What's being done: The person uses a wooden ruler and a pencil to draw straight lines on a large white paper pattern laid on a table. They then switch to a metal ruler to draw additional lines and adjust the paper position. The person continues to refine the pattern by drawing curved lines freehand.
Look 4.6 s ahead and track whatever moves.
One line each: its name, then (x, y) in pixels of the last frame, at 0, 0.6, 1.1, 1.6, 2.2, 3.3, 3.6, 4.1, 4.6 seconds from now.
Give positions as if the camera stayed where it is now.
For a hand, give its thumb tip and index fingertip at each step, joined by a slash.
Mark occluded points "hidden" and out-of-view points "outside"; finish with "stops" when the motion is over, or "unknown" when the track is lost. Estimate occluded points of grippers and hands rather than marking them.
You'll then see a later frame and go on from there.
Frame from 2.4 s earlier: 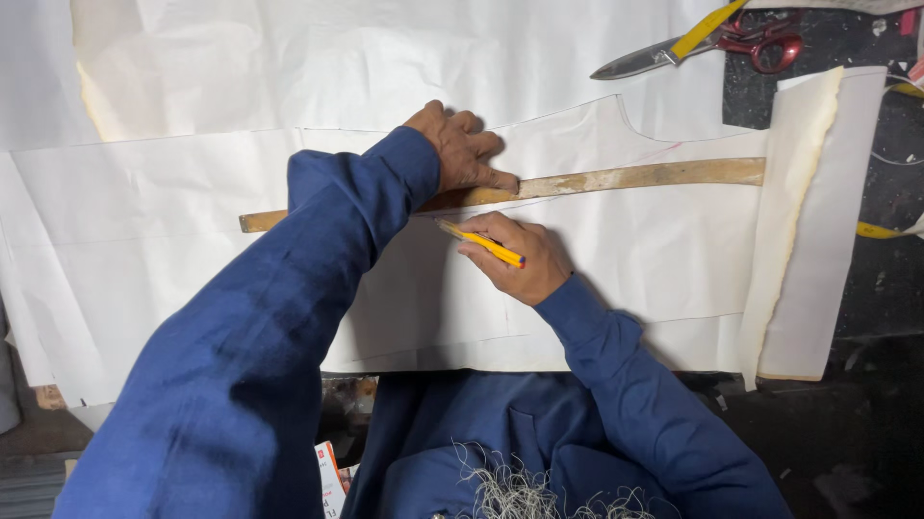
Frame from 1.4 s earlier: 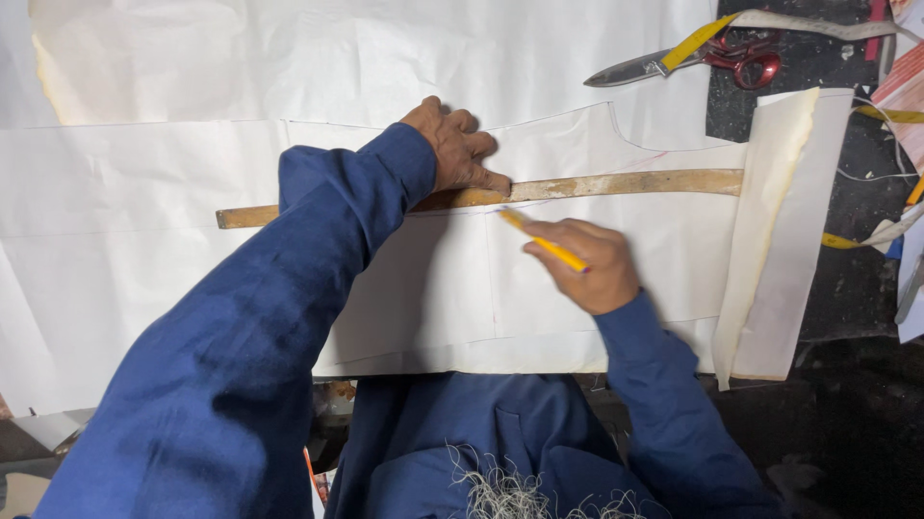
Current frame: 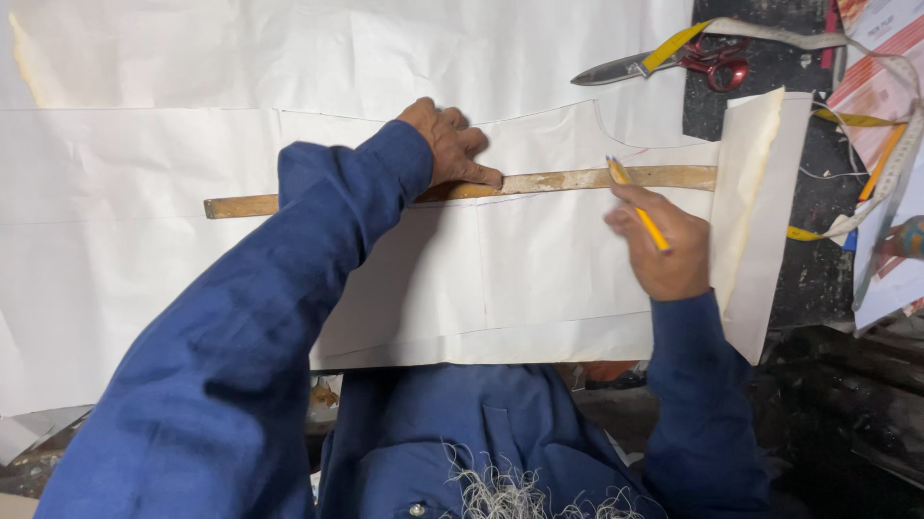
curved wooden ruler: (491, 185) (546, 238) (551, 226) (542, 213) (538, 201) (529, 195) (526, 199) (537, 224) (547, 232)
pair of yellow pens taped together: (638, 206) (627, 217) (637, 213) (637, 201) (622, 194) (620, 185) (618, 188) (626, 214) (642, 222)
left hand: (450, 184)/(499, 183) (397, 244)/(409, 228) (424, 254)/(434, 245) (418, 238)/(433, 228) (406, 220)/(411, 216) (416, 212)/(419, 212) (413, 216)/(416, 216) (413, 242)/(415, 243) (421, 250)/(424, 251)
right hand: (618, 207)/(615, 183) (617, 245)/(609, 229) (603, 236)/(611, 219) (605, 220)/(612, 206) (592, 212)/(595, 198) (595, 201)/(597, 190) (593, 206)/(594, 194) (603, 231)/(605, 223) (614, 240)/(620, 230)

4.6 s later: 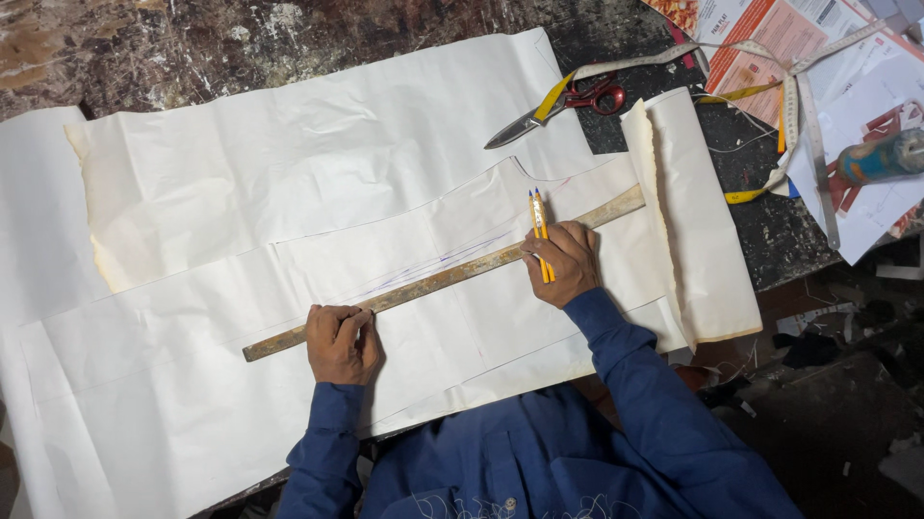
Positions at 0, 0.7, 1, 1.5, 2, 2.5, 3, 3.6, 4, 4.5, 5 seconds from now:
curved wooden ruler: (465, 270) (466, 266) (466, 268) (465, 270) (466, 268) (470, 265) (471, 267) (467, 268) (463, 272) (321, 331) (295, 327)
pair of yellow pens taped together: (541, 235) (540, 229) (499, 248) (454, 248) (494, 239) (543, 226) (540, 224) (540, 221) (535, 226) (555, 221) (518, 229)
left hand: (367, 317)/(367, 316) (481, 316)/(448, 272) (489, 318)/(450, 275) (490, 320)/(451, 277) (480, 315)/(447, 271) (489, 312)/(454, 275) (489, 318)/(457, 277) (487, 315)/(456, 275) (484, 317)/(461, 274) (384, 318)/(385, 298) (425, 297)/(425, 281)
right hand: (526, 258)/(524, 248) (528, 257)/(522, 235) (491, 243)/(480, 236) (442, 247)/(437, 250) (489, 244)/(477, 237) (536, 251)/(531, 238) (541, 241)/(532, 236) (538, 240)/(531, 232) (535, 245)/(524, 240) (543, 261)/(539, 230) (512, 263)/(505, 239)

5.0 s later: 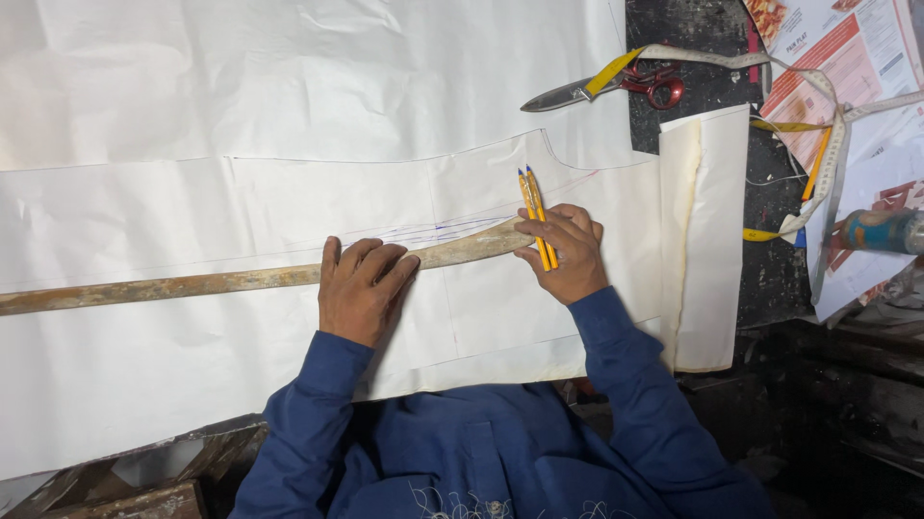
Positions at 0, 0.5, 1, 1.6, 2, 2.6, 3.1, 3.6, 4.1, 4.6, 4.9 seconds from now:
curved wooden ruler: (224, 283) (236, 270) (235, 271) (233, 269) (223, 279) (240, 280) (229, 286) (148, 287) (71, 240) (47, 209) (48, 203)
pair of yellow pens taped together: (539, 218) (538, 213) (535, 214) (531, 219) (546, 217) (481, 228) (535, 218) (468, 260) (387, 258) (370, 240) (366, 234)
left hand: (407, 275)/(412, 257) (401, 269)/(412, 258) (399, 268)/(410, 258) (414, 271)/(412, 254) (487, 296)/(459, 245) (495, 299)/(461, 247) (487, 301)/(460, 250) (304, 283)/(305, 265) (205, 259)/(205, 242) (267, 259)/(270, 245) (266, 256)/(270, 243)
right hand: (519, 255)/(520, 225) (514, 251)/(518, 222) (511, 250)/(516, 222) (509, 253)/(516, 227) (538, 226)/(540, 195) (470, 224)/(463, 225) (528, 237)/(515, 209) (457, 283)/(461, 259) (389, 283)/(395, 262) (373, 270)/(382, 249) (371, 266)/(379, 245)

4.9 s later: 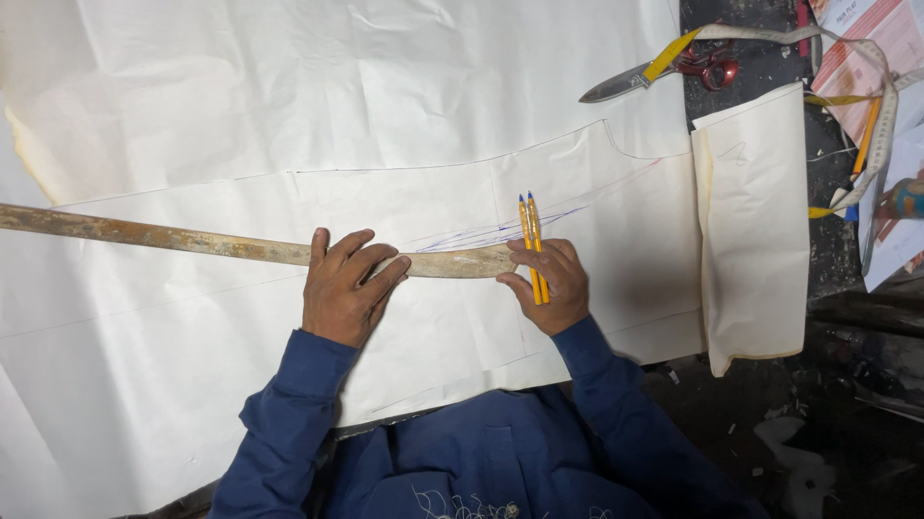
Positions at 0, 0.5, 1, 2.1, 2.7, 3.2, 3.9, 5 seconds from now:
curved wooden ruler: (228, 245) (224, 247) (204, 250) (194, 269) outside outside (897, 92) (897, 92)
pair of yellow pens taped together: (534, 248) (535, 247) (488, 241) (495, 262) (917, 222) outside (912, 177) (912, 177)
metal ruler: (876, 202) (876, 202) (876, 202) (876, 202) (876, 202) (876, 202) (876, 202) (922, 224)
white paper pattern with drawn lines: (424, 288) (424, 288) (424, 288) (424, 288) (424, 288) (424, 288) (371, 282) (403, 298)
left hand: (401, 276)/(409, 262) (464, 307)/(469, 265) (499, 333)/(486, 272) (480, 368)/(468, 311) (472, 442)/(453, 406) (631, 450)/(629, 431) (678, 443)/(659, 407) (669, 402)/(638, 386)
right hand: (500, 277)/(516, 255) (502, 281)/(517, 262) (491, 257)/(472, 247) (496, 331)/(485, 299) (912, 295)/outside outside (908, 352)/outside outside

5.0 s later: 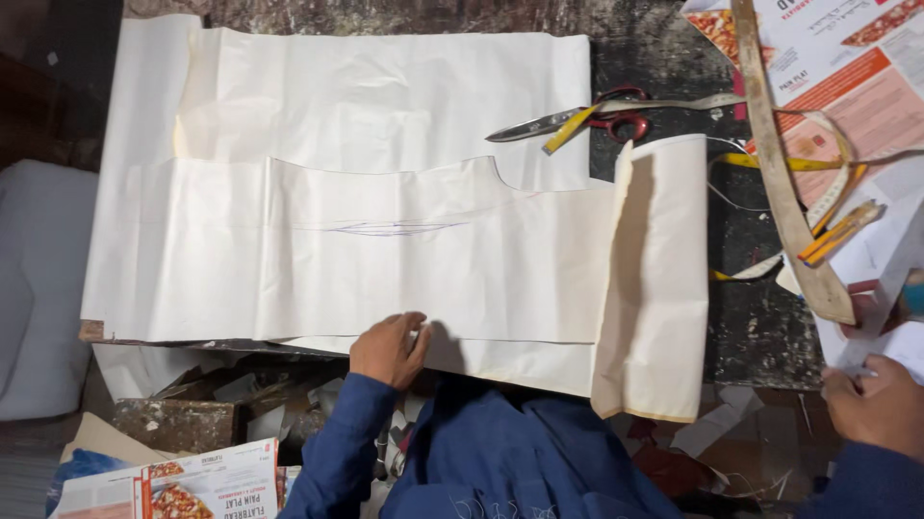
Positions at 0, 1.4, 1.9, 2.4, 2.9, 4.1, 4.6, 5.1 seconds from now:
metal ruler: (884, 300) (369, 275) (372, 278) (368, 273) (368, 273) (352, 280) (348, 285) (314, 277)
left hand: (425, 329)/(418, 317) (331, 186)/(334, 165) (339, 191)/(343, 174) (342, 190)/(342, 172) (342, 191)/(343, 172) (340, 214)/(334, 180) (323, 217)/(326, 181) (298, 322)/(303, 305)
right hand: (827, 360)/(866, 358) (349, 321)/(348, 318) (352, 325)/(352, 322) (347, 322)/(351, 321) (346, 322)/(350, 323) (337, 347)/(333, 365) (330, 349)/(330, 364) (321, 362)/(325, 363)

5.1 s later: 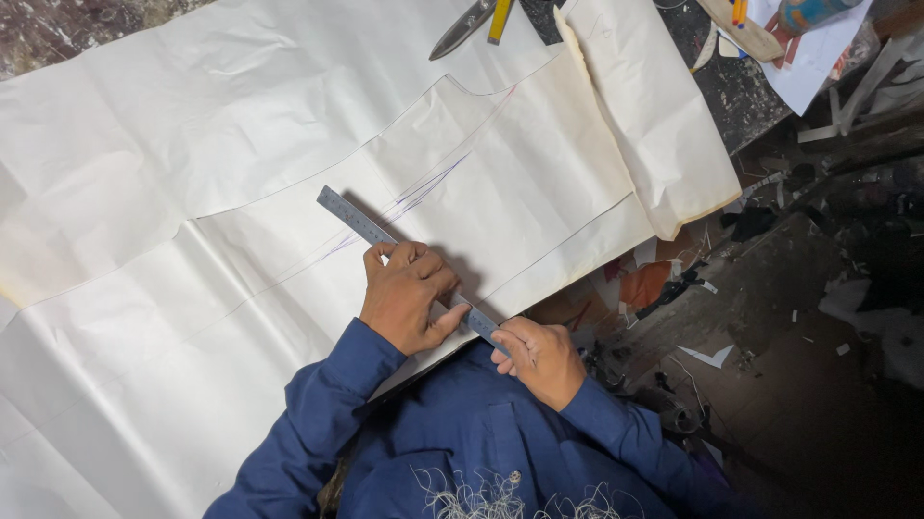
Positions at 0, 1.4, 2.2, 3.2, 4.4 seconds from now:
metal ruler: (416, 271) (315, 288) hidden (704, 17) (704, 17)
white paper pattern with drawn lines: (354, 274) (354, 274) (354, 274) (414, 220) (387, 237)
left hand: (461, 311)/(448, 294) (409, 315)/(369, 320) (399, 356)/(379, 313) (501, 297)/(503, 307) (344, 313)/(324, 331)
right hand: (499, 336)/(495, 338) (452, 323)/(450, 305) (522, 292)/(519, 283) (642, 127)/(665, 52) (648, 88)/(652, 74)

